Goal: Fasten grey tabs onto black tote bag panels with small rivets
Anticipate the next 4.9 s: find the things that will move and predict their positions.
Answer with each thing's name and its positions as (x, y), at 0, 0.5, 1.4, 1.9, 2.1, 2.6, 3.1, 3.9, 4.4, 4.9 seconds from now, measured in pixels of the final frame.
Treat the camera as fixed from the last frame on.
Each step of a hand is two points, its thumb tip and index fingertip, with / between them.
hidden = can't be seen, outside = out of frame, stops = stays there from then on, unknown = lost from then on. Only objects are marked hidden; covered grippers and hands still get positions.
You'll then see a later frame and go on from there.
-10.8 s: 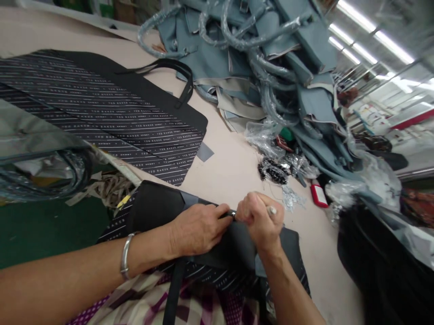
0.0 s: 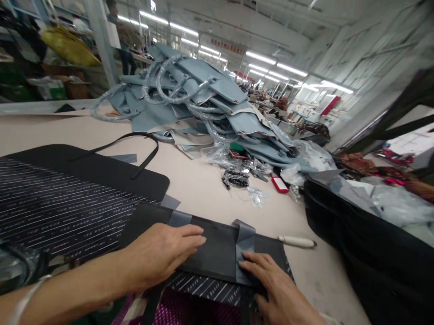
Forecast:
white-handled hand tool: (297, 241) (297, 241) (297, 241) (297, 241) (297, 241) (297, 241) (297, 241) (297, 241) (295, 236) (324, 235)
black striped tote panel with grey tabs: (207, 257) (197, 249) (200, 256) (198, 255) (199, 256) (199, 256) (200, 257) (201, 258) (204, 258) (204, 260)
small silver rivet washer: hidden hidden (243, 210) (213, 223) stops
left hand: (186, 249)/(197, 248) (191, 234)/(213, 232) (199, 238)/(215, 233) (203, 239)/(212, 233) (203, 240)/(211, 233) (203, 240)/(212, 233) (202, 237)/(214, 229) stops
right hand: (265, 298)/(238, 267) (271, 211)/(267, 208) (241, 209)/(244, 207) (213, 225)/(216, 224) (212, 225)/(214, 223) (214, 224)/(215, 223) (217, 226)/(216, 226) (218, 223)/(220, 219) (277, 230)/(278, 223) (325, 222)/(317, 226)

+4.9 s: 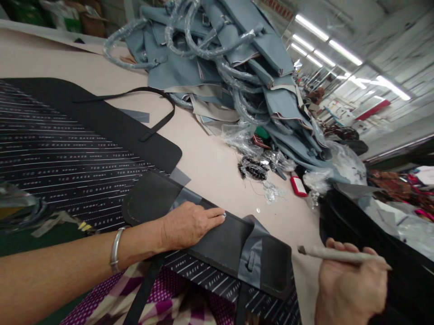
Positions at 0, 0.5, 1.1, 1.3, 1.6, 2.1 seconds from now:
white-handled hand tool: (344, 256) (251, 218) (240, 206) (232, 206) (196, 190) (221, 199)
left hand: (206, 224)/(223, 220) (208, 225)/(223, 220) (207, 225)/(220, 221) (208, 226)/(218, 222) (208, 225)/(212, 224) (207, 224)/(213, 221)
right hand: (366, 251)/(349, 250) (284, 203)/(272, 222) (252, 199)/(244, 218) (233, 191)/(229, 213) (199, 173)/(203, 195) (222, 179)/(224, 198)

